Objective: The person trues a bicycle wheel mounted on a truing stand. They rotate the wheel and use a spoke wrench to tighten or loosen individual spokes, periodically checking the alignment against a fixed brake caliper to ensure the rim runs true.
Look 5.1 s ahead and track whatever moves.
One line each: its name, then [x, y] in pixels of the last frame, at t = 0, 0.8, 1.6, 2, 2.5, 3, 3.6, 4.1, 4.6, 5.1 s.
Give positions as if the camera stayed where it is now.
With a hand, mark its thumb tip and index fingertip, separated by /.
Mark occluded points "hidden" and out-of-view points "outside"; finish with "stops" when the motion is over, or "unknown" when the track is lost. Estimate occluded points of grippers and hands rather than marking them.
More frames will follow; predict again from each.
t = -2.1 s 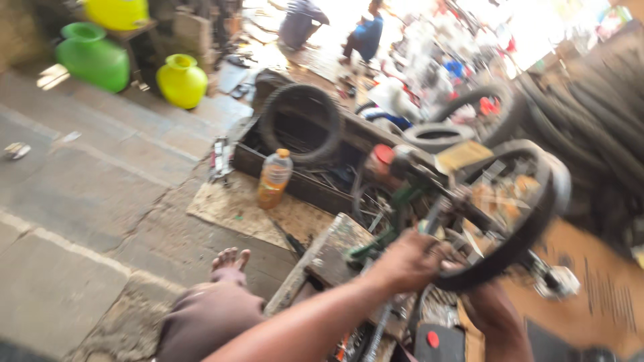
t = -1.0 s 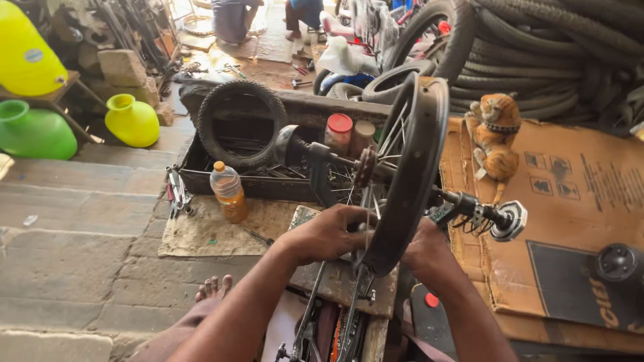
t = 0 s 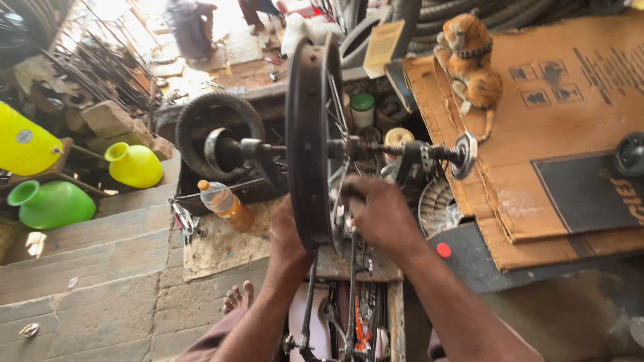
black spoked bicycle wheel: [316, 147] [309, 144] [318, 143] [311, 144] [300, 140] [301, 143] stops
small round metal spoke wrench: [339, 211] [330, 213] [349, 226] [342, 185] [329, 211] [330, 219] [328, 218] [332, 209] stops
left hand: [331, 207]/[321, 197] [331, 210]/[331, 212] [354, 213]/[332, 209] [332, 209]/[321, 203] [317, 203]/[314, 198] [325, 202]/[326, 203] [324, 215]/[315, 224] [315, 211]/[313, 214] [326, 206]/[326, 212] [330, 205]/[336, 198]
right hand: [348, 198]/[342, 182] [336, 214]/[337, 200] [354, 229]/[349, 214] [347, 203]/[349, 199] [334, 208]/[329, 193] [340, 232]/[332, 214] [342, 211]/[339, 181] [338, 205]/[337, 189] [339, 219]/[340, 197] [332, 221]/[343, 219]

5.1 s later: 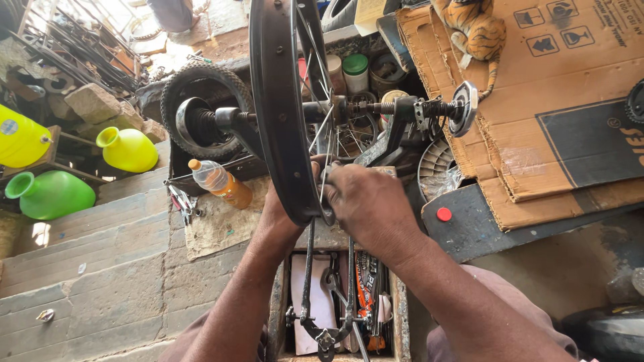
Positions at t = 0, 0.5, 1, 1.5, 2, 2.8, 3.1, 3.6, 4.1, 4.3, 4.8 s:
black spoked bicycle wheel: [290, 109] [298, 108] [296, 108] [292, 108] [290, 109] [286, 108] [302, 103] [302, 102] [303, 102] [305, 101] [309, 101]
left hand: [322, 172]/[328, 165] [332, 197]/[331, 169] [323, 184]/[314, 177] [313, 180]/[312, 184] [313, 174]/[298, 155] [311, 193]/[307, 188] [314, 193]/[323, 183] [308, 183]/[316, 175] [310, 177]/[323, 167] [321, 184]/[325, 168] [329, 188]/[314, 168]
right hand: [325, 189]/[337, 186] [338, 192]/[342, 170] [333, 188]/[326, 173] [334, 194]/[331, 175] [337, 171]/[341, 154] [324, 180]/[325, 172] [330, 185]/[334, 175] [324, 186]/[328, 172] [318, 201]/[316, 181] [322, 201]/[322, 186] [334, 198]/[327, 179]

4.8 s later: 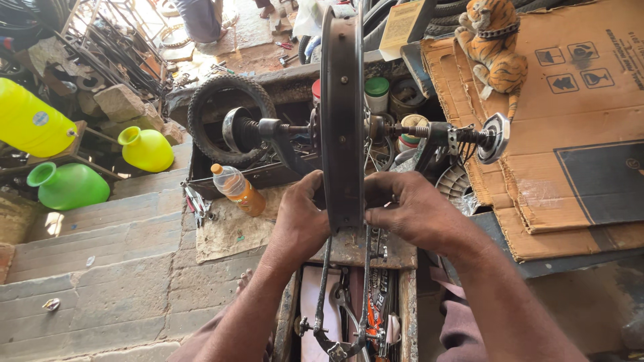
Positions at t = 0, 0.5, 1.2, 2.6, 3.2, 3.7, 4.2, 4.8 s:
black spoked bicycle wheel: [343, 121] [344, 119] [340, 120] [328, 121] [320, 122] [324, 123] [334, 117] [350, 119]
left hand: [355, 205]/[341, 184] [342, 189]/[339, 168] [341, 190]/[348, 182] [339, 200]/[339, 191] [329, 204]/[330, 212] [343, 205]/[343, 211] [355, 202]/[354, 191] [352, 195]/[360, 181]
right hand: [360, 214]/[353, 196] [348, 202]/[347, 183] [358, 196]/[356, 183] [354, 203]/[352, 190] [349, 197]/[347, 181] [342, 208]/[340, 182] [349, 207]/[348, 185] [353, 210]/[347, 192]

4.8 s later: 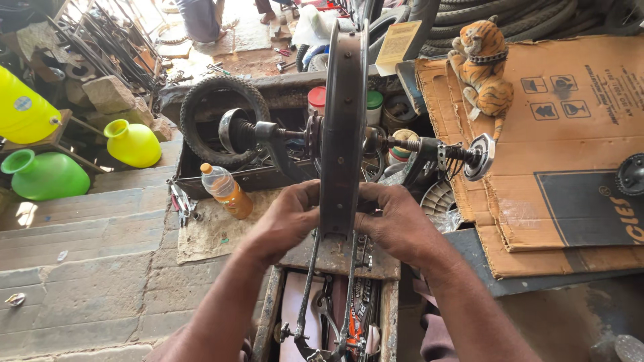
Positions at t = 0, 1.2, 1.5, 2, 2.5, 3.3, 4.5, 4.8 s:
black spoked bicycle wheel: [343, 131] [339, 130] [347, 131] [354, 132] [348, 130] [337, 133] [323, 136] [320, 135]
small round metal spoke wrench: hidden hidden hidden hidden hidden hidden [338, 208] [348, 192]
left hand: [340, 204]/[349, 192] [339, 208]/[339, 192] [322, 186]/[317, 168] [334, 188]/[340, 186] [329, 186]/[337, 192] [342, 202]/[332, 190] [332, 196]/[320, 191] [330, 197]/[320, 191]
right hand: [340, 220]/[335, 201] [340, 203]/[342, 189] [339, 211]/[344, 180] [356, 212]/[360, 195] [349, 200]/[347, 181] [354, 214]/[350, 197] [351, 208]/[344, 190] [353, 197]/[357, 182]

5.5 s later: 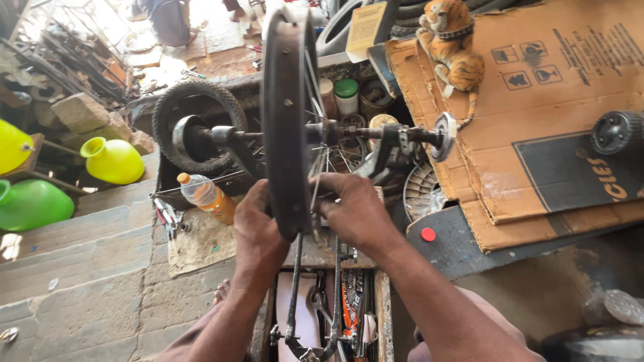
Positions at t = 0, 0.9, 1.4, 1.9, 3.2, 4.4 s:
small round metal spoke wrench: [316, 205] hidden hidden [317, 202] [313, 192] [309, 192]
left hand: [305, 197]/[294, 191] [306, 191]/[309, 179] [305, 193]/[303, 180] [311, 199]/[301, 186] [296, 194]/[291, 183] [301, 199]/[293, 196]
right hand: [318, 204]/[305, 186] [318, 191]/[311, 175] [318, 203]/[306, 195] [317, 204]/[308, 194] [321, 195]/[320, 187] [317, 191]/[321, 172]

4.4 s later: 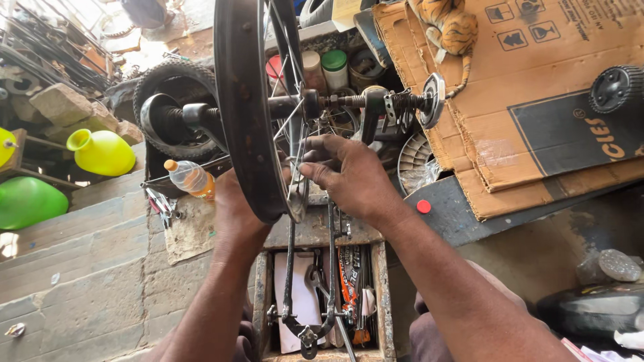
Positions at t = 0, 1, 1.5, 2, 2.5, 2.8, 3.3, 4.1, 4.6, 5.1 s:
black spoked bicycle wheel: [260, 105] [286, 94] [288, 95] [293, 95] [273, 99] [259, 104] stops
small round metal spoke wrench: [295, 168] hidden hidden hidden [305, 173] [295, 170] [291, 180] [304, 162] [297, 181] [299, 173]
left hand: [287, 176]/[279, 174] [302, 172]/[299, 163] [284, 160]/[291, 164] [285, 159]/[283, 153] [294, 173]/[277, 160] [280, 170]/[278, 166] [281, 169]/[283, 179] [281, 175]/[285, 174] [279, 166]/[282, 161] [272, 169]/[281, 164]
right hand: [303, 167]/[307, 147] [311, 179]/[310, 160] [312, 169]/[296, 152] [310, 171]/[301, 152] [312, 175]/[303, 162] [300, 169]/[304, 152] [304, 181]/[293, 163] [309, 162]/[313, 141] [303, 178]/[297, 164] [298, 169]/[303, 153]

